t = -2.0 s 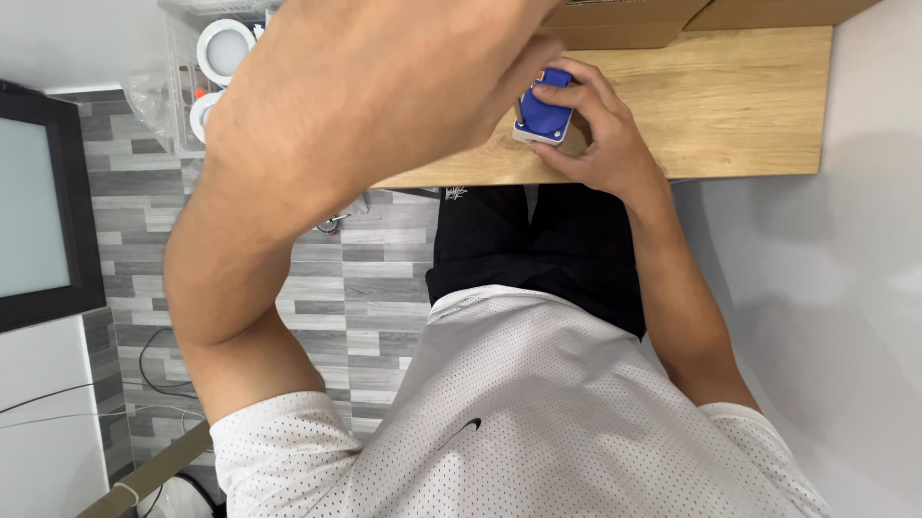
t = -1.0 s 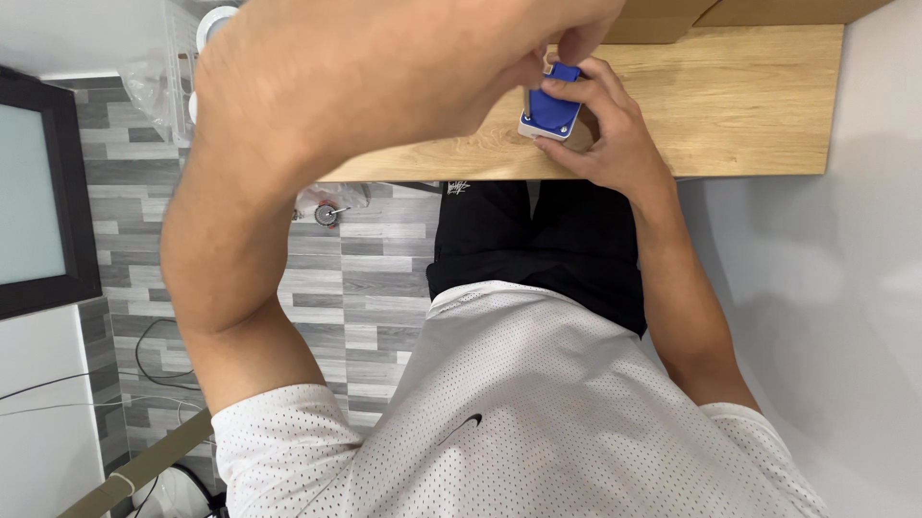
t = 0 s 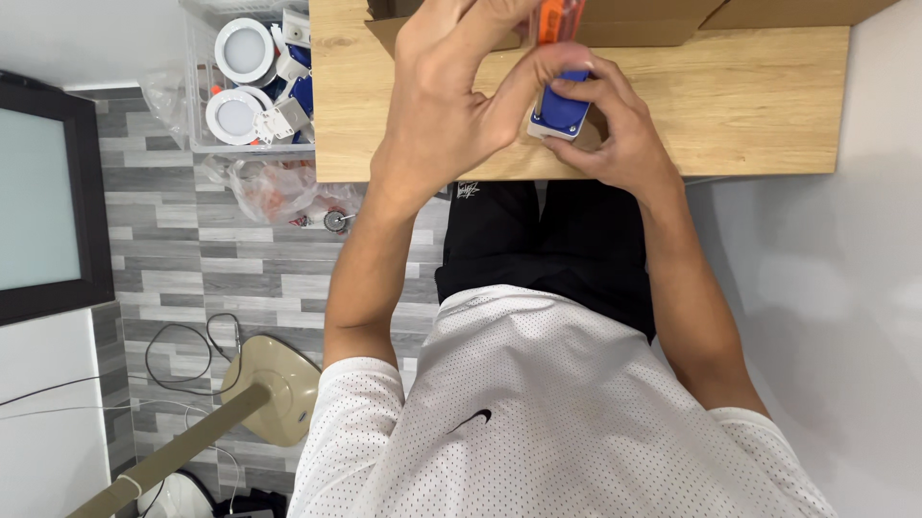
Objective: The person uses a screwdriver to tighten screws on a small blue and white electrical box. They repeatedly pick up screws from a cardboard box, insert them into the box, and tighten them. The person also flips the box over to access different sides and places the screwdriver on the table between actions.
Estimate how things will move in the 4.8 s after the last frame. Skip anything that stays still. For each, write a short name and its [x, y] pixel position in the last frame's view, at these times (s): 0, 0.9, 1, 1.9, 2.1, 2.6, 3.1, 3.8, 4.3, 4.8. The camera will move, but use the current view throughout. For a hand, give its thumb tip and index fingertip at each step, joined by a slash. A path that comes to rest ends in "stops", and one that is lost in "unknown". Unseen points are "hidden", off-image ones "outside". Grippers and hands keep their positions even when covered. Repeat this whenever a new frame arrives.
blue and white electrical box: [560, 107] [566, 92] [566, 90] [561, 106] [561, 104] [562, 116] [598, 106] [705, 102] hidden hidden
orange-handled screwdriver: [552, 32] [554, 40] [555, 43] [489, 35] [478, 39] [523, 89] [517, 88] [505, 107] stops
left hand: [578, 47]/[564, 29] [556, 32]/[563, 26] [556, 35]/[566, 26] [475, 18]/outside [485, 50]/[494, 21] [528, 98]/[546, 60] [519, 101]/[531, 63] [563, 151]/[573, 125] [639, 347]/[657, 345] [638, 338]/[650, 338]
right hand: [549, 147]/[559, 91] [554, 134]/[562, 78] [554, 132]/[560, 76] [550, 150]/[556, 95] [551, 148]/[557, 94] [553, 149]/[562, 94] [579, 151]/[632, 51] [666, 152]/[788, 76] unknown

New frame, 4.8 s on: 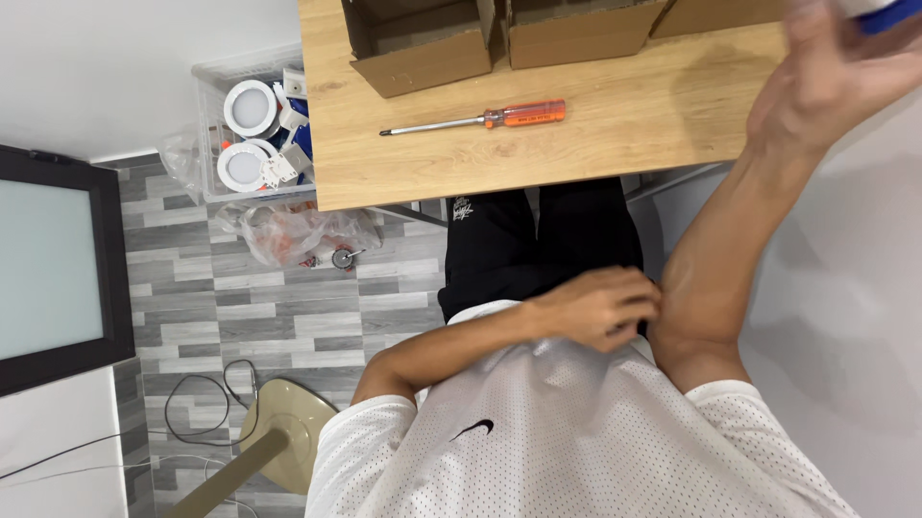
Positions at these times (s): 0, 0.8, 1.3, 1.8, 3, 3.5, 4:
blue and white electrical box: hidden [577, 197] [570, 209] [564, 207] [507, 227] [285, 185] [262, 145]
left hand: [642, 325]/[653, 323] [572, 238]/[570, 194] [566, 241]/[554, 170] [550, 241]/[551, 219] [508, 236]/[511, 183] [279, 203]/[272, 171] [258, 124]/[246, 156]

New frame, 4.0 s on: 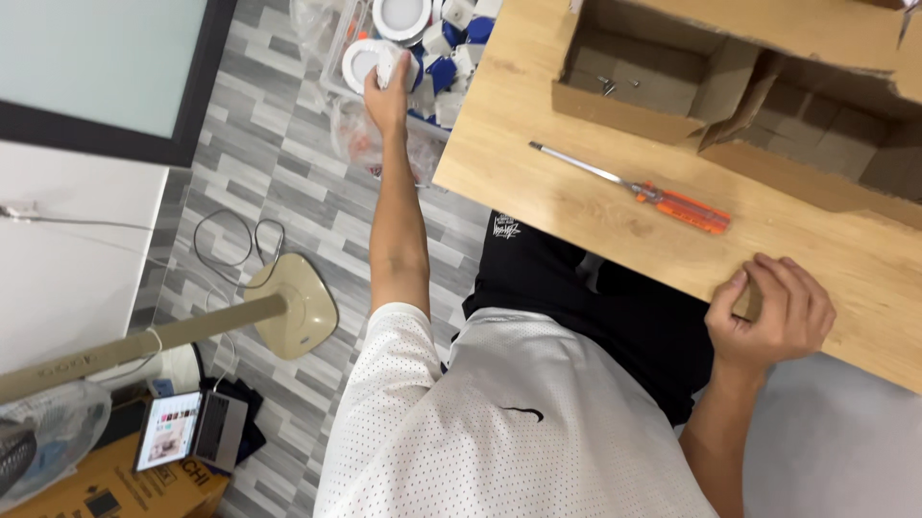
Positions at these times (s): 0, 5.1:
left hand: [405, 49]/[375, 65] [586, 285]/[631, 260]

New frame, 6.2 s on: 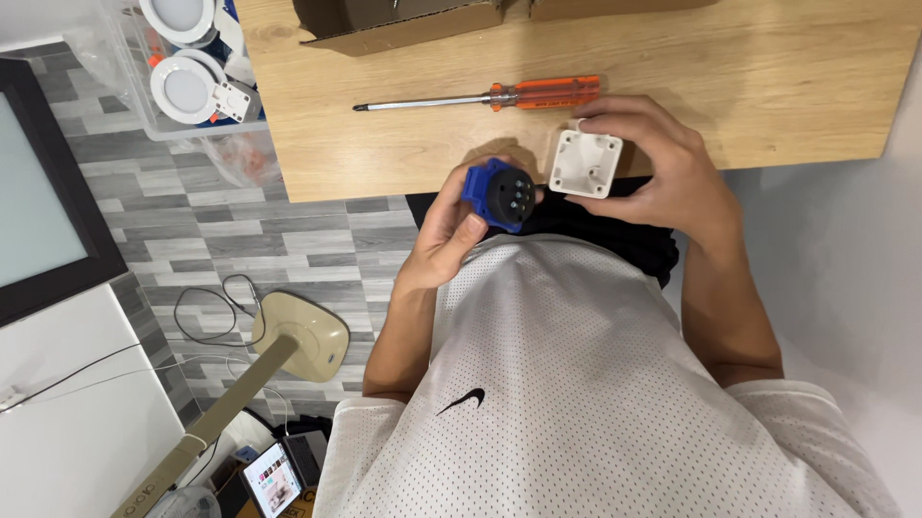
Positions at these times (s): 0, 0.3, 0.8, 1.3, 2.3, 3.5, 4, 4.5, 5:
blue socket cover: [498, 194] [497, 197] [564, 176] [590, 157] [569, 151] [569, 151] [569, 151] [569, 151] [562, 175]
white socket base: [585, 163] [585, 157] [589, 144] [606, 140] [567, 162] [567, 162] [567, 162] [567, 162] [557, 183]
open cardboard box: [619, 7] [619, 7] [619, 7] [619, 7] [619, 7] [632, 19] outside [640, 6] [640, 6]
left hand: [484, 227]/[495, 169] [480, 222]/[485, 156] [613, 185]/[565, 151] [628, 148]/[580, 140] [561, 82]/[553, 37] [547, 85]/[563, 81] [542, 63]/[569, 60] [545, 100]/[536, 69] [583, 216]/[543, 167]
right hand: [571, 205]/[587, 134] [575, 199]/[604, 125] [581, 184]/[592, 127] [577, 187]/[600, 116] [624, 203]/[667, 86] outside/[733, 10] outside unknown

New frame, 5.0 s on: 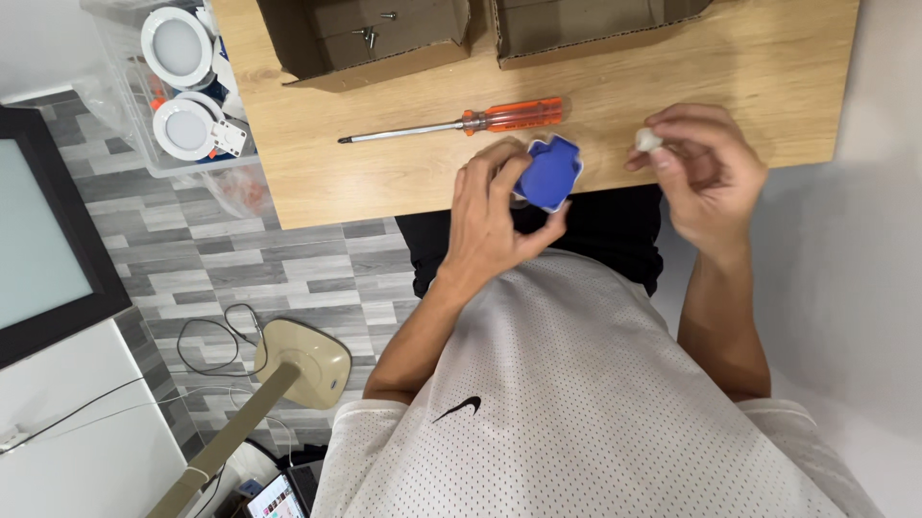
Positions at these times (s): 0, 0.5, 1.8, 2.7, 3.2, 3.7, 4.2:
orange-handled screwdriver: [462, 124] [462, 124] [462, 124] [465, 126] [535, 79] outside outside
blue socket cover: [547, 173] [540, 184] [556, 217] [554, 253] [525, 199] [517, 169] [523, 164]
white socket base: [543, 181] [537, 177] [563, 177] [561, 218] [520, 170] [510, 141] [514, 143]
small white cable plug: [647, 141] [598, 167] [593, 184] hidden hidden hidden hidden
left hand: [570, 212]/[528, 165] [550, 215]/[550, 167] [546, 223]/[573, 219] [541, 259]/[562, 243] [516, 218]/[527, 190] [510, 193]/[515, 158] [529, 191]/[518, 151]
right hand: [656, 157]/[660, 138] [602, 179]/[609, 153] [592, 194]/[595, 185] [537, 148]/[537, 116] [733, 112]/[725, 67] [648, 32]/outside [584, 38]/[595, 25]

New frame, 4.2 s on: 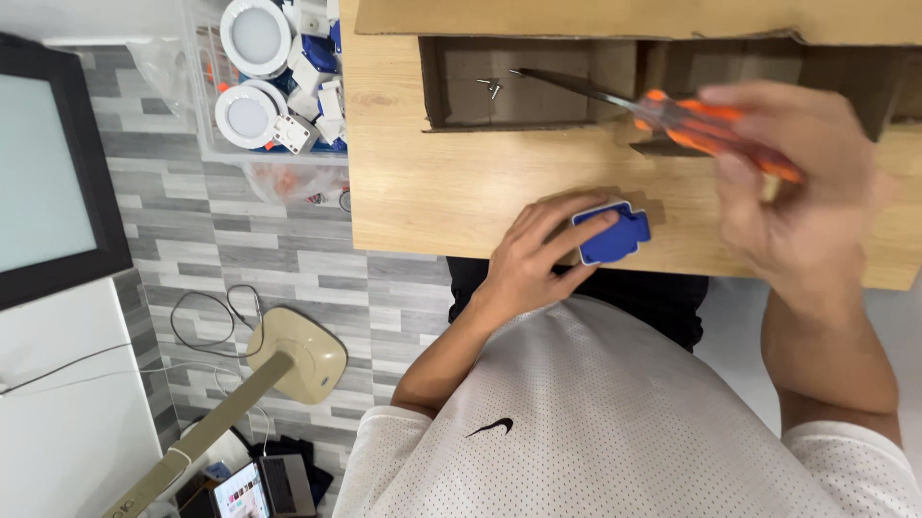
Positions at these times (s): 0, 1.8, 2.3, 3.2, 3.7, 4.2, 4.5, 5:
orange-handled screwdriver: [641, 109] [810, 271] [782, 263] [855, 251] [842, 240] [842, 227] [840, 235] [829, 247]
blue socket cover: [609, 233] [601, 249] [601, 249] [635, 228] [649, 226] stops
white socket base: [605, 211] [596, 259] [596, 259] [623, 235] [637, 233] stops
small metal screw: [516, 72] [568, 209] [565, 221] [677, 216] stops
left hand: [606, 256]/[612, 223] [570, 237]/[572, 232] [581, 248]/[574, 246] [650, 276]/[664, 214] [667, 275]/[677, 210] [670, 274]/[679, 212] stops
right hand: [726, 154]/[732, 139] outside outside/[885, 218] [904, 235]/outside [859, 226]/outside [771, 228]/outside [725, 258]/[891, 214] [809, 256]/[837, 221]

